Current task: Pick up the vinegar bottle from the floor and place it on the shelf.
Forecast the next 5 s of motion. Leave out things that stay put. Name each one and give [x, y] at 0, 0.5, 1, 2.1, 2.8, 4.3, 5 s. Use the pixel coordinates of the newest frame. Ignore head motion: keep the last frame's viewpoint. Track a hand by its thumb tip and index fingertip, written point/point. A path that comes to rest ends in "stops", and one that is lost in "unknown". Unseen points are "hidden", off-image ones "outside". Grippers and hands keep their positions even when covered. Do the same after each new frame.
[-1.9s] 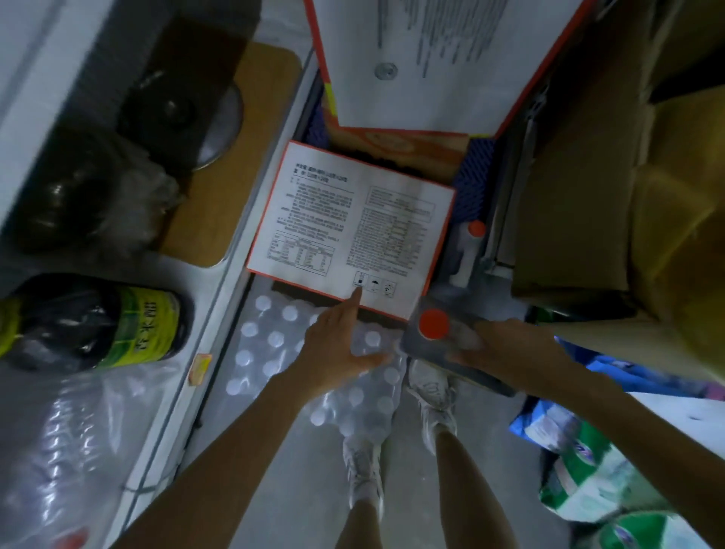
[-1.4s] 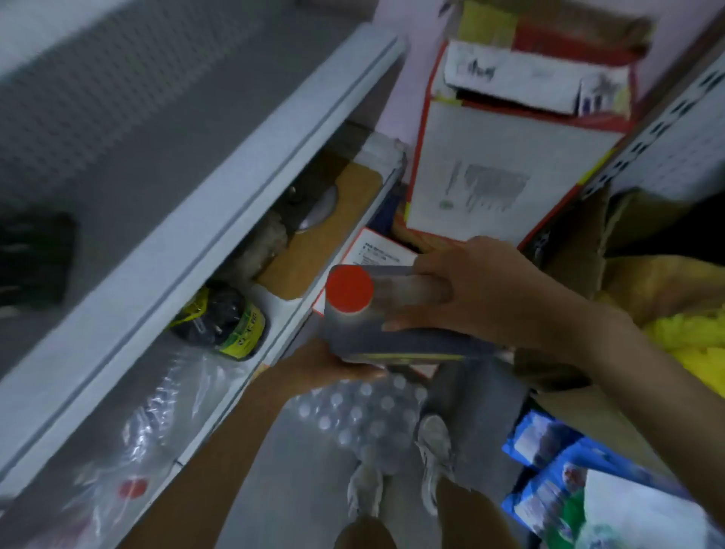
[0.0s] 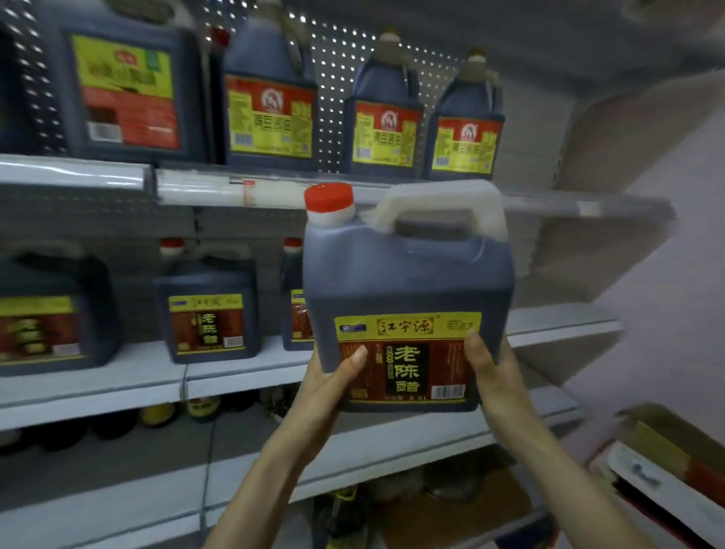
red-capped vinegar jug with dark red label: [408, 306] [392, 346] [454, 377] [411, 310] [407, 302] stops
left hand: [376, 362]/[367, 324] [396, 438]/[365, 384] [482, 423]/[426, 380] [406, 292]/[403, 302] [414, 293]/[394, 296] outside/[527, 506] outside
right hand: [473, 357]/[449, 302] [542, 439]/[457, 347] [591, 422]/[505, 381] [433, 287]/[434, 297] [432, 296]/[434, 302] outside outside

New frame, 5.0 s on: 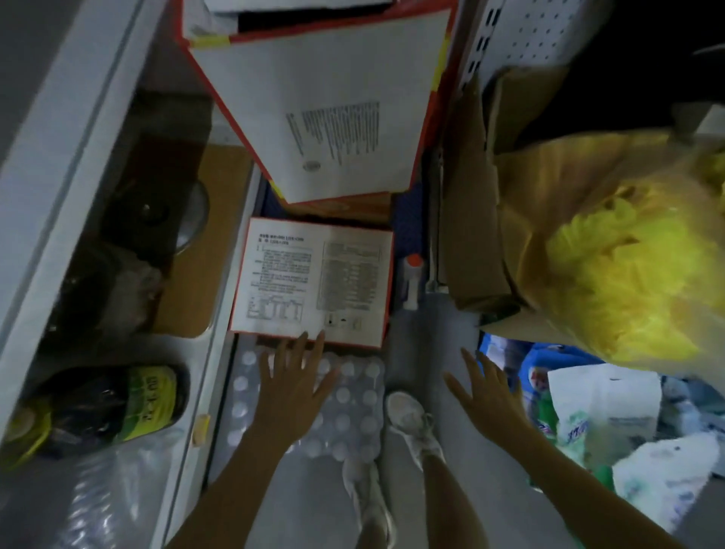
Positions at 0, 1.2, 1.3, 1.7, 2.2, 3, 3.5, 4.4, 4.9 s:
red-capped vinegar jug with dark red label: [411, 283] [410, 285] [412, 290] [426, 336] [404, 333] [27, 453] hidden hidden hidden
left hand: [335, 362]/[316, 349] [339, 332]/[326, 327] [338, 332]/[326, 325] [337, 341]/[323, 332] [337, 404]/[321, 344] [172, 462]/[140, 389] unknown
right hand: [445, 377]/[464, 346] [404, 284]/[410, 288] [409, 286]/[412, 294] [426, 339]/[439, 344] [391, 331]/[409, 332] unknown

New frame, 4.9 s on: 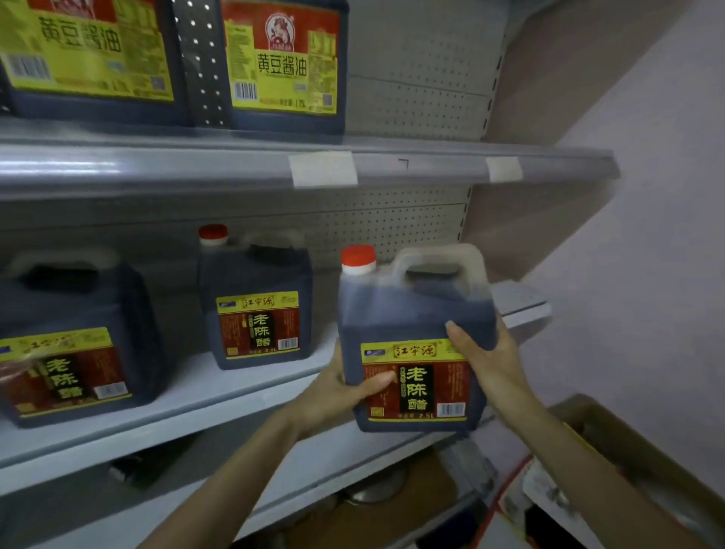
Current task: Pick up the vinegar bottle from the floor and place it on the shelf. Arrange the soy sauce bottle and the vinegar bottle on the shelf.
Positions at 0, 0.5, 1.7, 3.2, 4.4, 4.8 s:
red-capped vinegar jug with dark red label: [416, 342] [383, 296] [374, 273] stops
gold-capped soy sauce bottle: [283, 57] [283, 57] [283, 57] [283, 57] [333, 57] [402, 68]
left hand: [394, 377]/[383, 346] [382, 316]/[357, 290] [373, 309]/[344, 274] outside outside outside
right hand: [441, 339]/[454, 303] [402, 291]/[402, 270] [402, 292]/[422, 266] [304, 75]/[349, 22] outside outside/[430, 25]

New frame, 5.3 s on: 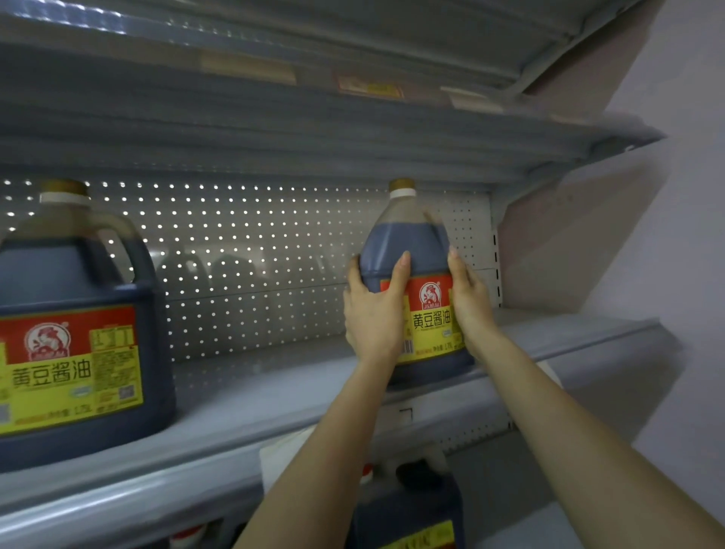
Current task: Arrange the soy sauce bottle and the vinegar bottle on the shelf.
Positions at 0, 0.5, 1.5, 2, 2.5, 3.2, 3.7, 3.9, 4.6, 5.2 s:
gold-capped soy sauce bottle: [74, 340] [74, 340] [81, 337] [174, 328] [277, 320] [300, 315] [304, 309] stops
left hand: [409, 251]/[356, 249] [382, 271]/[351, 261] [51, 287]/[56, 305] [156, 284]/[134, 291] [269, 267]/[234, 269] [300, 269]/[262, 271] [127, 307]/[60, 232] outside outside outside
right hand: [446, 250]/[433, 263] [425, 319]/[457, 284] [59, 394]/[159, 294] [152, 369]/[234, 288] [340, 279]/[408, 230] [336, 309]/[392, 261] [184, 391]/[249, 307] outside/[42, 316] outside outside

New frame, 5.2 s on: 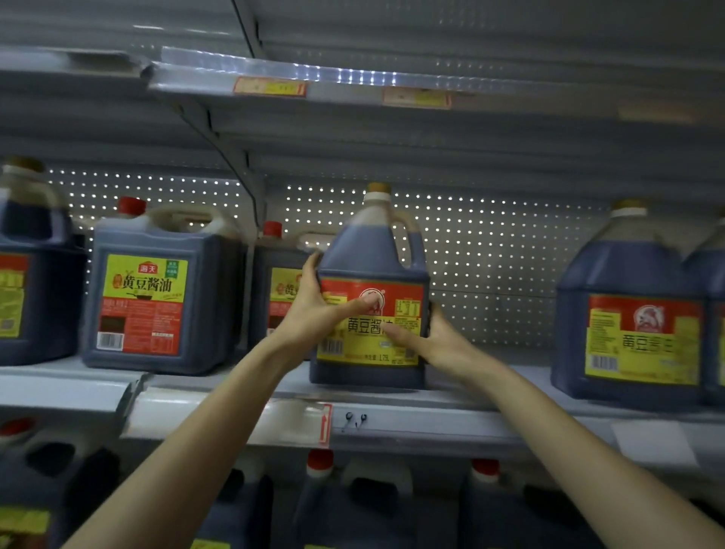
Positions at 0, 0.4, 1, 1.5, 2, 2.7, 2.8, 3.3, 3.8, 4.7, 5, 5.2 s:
gold-capped soy sauce bottle: [370, 300] [434, 307] [503, 310] [507, 306] [517, 305] stops
square red-capped soy sauce jug: [283, 294] [283, 294] [283, 294] [283, 294] [283, 294] [304, 299] [304, 300] [312, 302] [321, 304] [388, 306] stops
left hand: [377, 304]/[329, 250] [440, 332]/[394, 269] [511, 335]/[461, 288] [518, 336]/[478, 315] [433, 304]/[394, 257] [342, 258]/[329, 257] [351, 260]/[333, 261] unknown
right hand: [378, 329]/[395, 300] [526, 340]/[569, 290] [540, 340]/[591, 295] [541, 341]/[587, 296] [512, 341]/[554, 295] [442, 320]/[489, 280] [442, 321]/[490, 283] unknown

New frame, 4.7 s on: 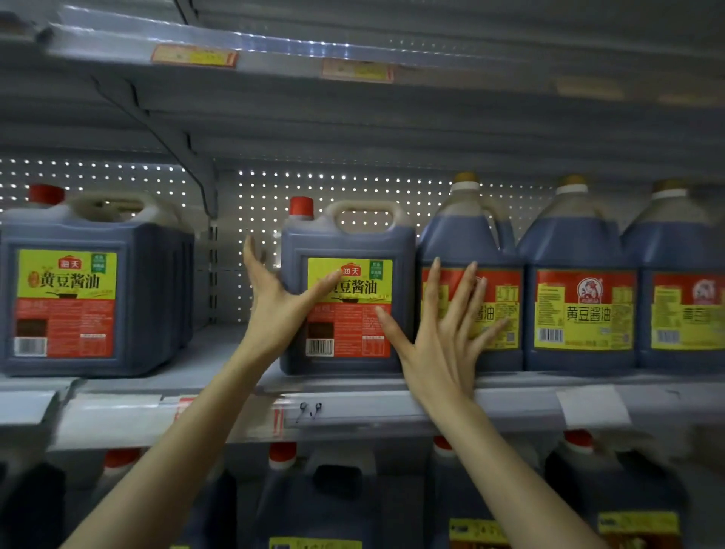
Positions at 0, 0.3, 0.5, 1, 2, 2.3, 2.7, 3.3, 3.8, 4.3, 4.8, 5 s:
square red-capped soy sauce jug: [88, 285] [88, 285] [88, 285] [88, 285] [88, 285] [88, 285] [88, 285] [98, 289] [174, 294] [209, 293] stops
left hand: [345, 277]/[269, 236] [340, 284]/[324, 274] [340, 284]/[325, 275] [338, 282]/[305, 271] [222, 371]/[186, 302] [49, 360]/outside [1, 287]/[1, 247] [41, 312]/[52, 252] [123, 318]/[114, 258] [166, 317]/[154, 259] [160, 314]/[166, 260] [161, 302]/[166, 259]
right hand: [383, 310]/[440, 261] [385, 311]/[437, 263] [385, 312]/[438, 264] [391, 310]/[439, 263] [278, 415]/[353, 315] [107, 432]/[221, 308] outside/[97, 262] [96, 342]/[153, 284] [135, 324]/[207, 264] [223, 313]/[331, 274] [229, 317]/[329, 273] [210, 314]/[302, 267]

